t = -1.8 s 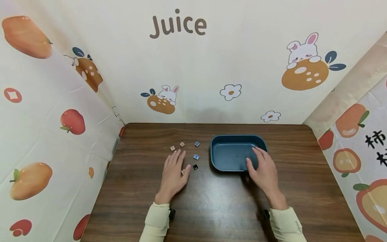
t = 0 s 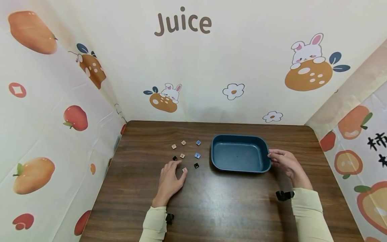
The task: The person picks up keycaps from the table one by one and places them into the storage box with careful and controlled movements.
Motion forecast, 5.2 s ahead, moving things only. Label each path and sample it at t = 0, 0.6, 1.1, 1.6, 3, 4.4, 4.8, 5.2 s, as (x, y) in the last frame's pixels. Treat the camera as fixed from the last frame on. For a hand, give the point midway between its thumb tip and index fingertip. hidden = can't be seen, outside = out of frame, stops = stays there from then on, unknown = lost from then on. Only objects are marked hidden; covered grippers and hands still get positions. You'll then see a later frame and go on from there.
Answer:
beige keycap: (184, 170) (185, 170) (185, 171) (185, 170) (194, 159) (211, 156) (214, 154) (218, 154)
left hand: (184, 167) (186, 172) (186, 173) (185, 173) (195, 161) (212, 157) (216, 156) (219, 156)

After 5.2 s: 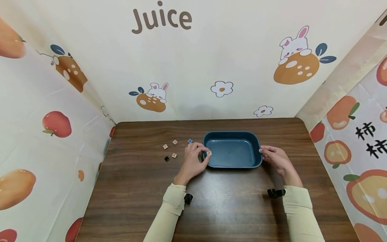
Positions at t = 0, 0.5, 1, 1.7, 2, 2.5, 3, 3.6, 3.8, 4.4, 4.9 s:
left hand: (210, 155) (215, 154) (218, 155) (217, 156) (217, 155) (207, 154) (195, 157) (189, 163) (189, 165) stops

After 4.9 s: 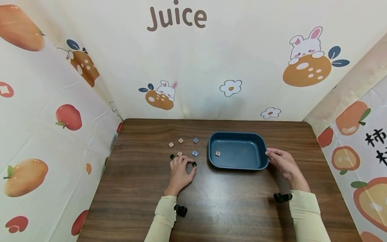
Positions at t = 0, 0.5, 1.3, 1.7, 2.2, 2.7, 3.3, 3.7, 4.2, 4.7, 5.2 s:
black keycap: (194, 164) (194, 164) (193, 163) (195, 163) (198, 160) (204, 157) (213, 154) (217, 154) (220, 154) (224, 155) (223, 155)
left hand: (195, 166) (195, 166) (194, 165) (196, 165) (199, 163) (204, 159) (214, 156) (219, 156) (222, 156) stops

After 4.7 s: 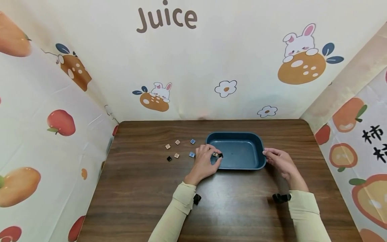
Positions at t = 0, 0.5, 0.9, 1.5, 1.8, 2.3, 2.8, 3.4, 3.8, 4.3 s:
black keycap: (221, 155) (220, 156) (218, 158) (214, 160) stops
left hand: (222, 157) (222, 157) (218, 155) (205, 153) (198, 152) (194, 153) (193, 155) stops

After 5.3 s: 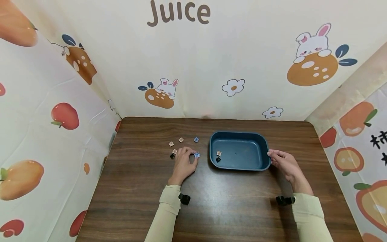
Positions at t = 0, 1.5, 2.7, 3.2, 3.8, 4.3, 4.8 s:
blue keycap: (197, 155) (208, 146) (221, 151) (224, 152) stops
left hand: (197, 157) (208, 149) (222, 153) (225, 155) (225, 155) (225, 155) (220, 152)

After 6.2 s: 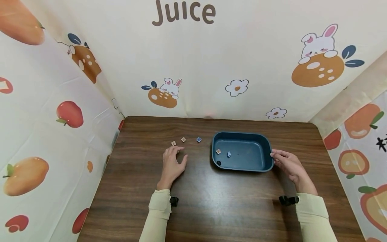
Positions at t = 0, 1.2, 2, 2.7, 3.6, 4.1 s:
black keycap: hidden (174, 156) (175, 156) (175, 154) (179, 152) (181, 150)
left hand: (185, 153) (175, 156) (175, 157) (176, 156) (180, 153) (182, 152)

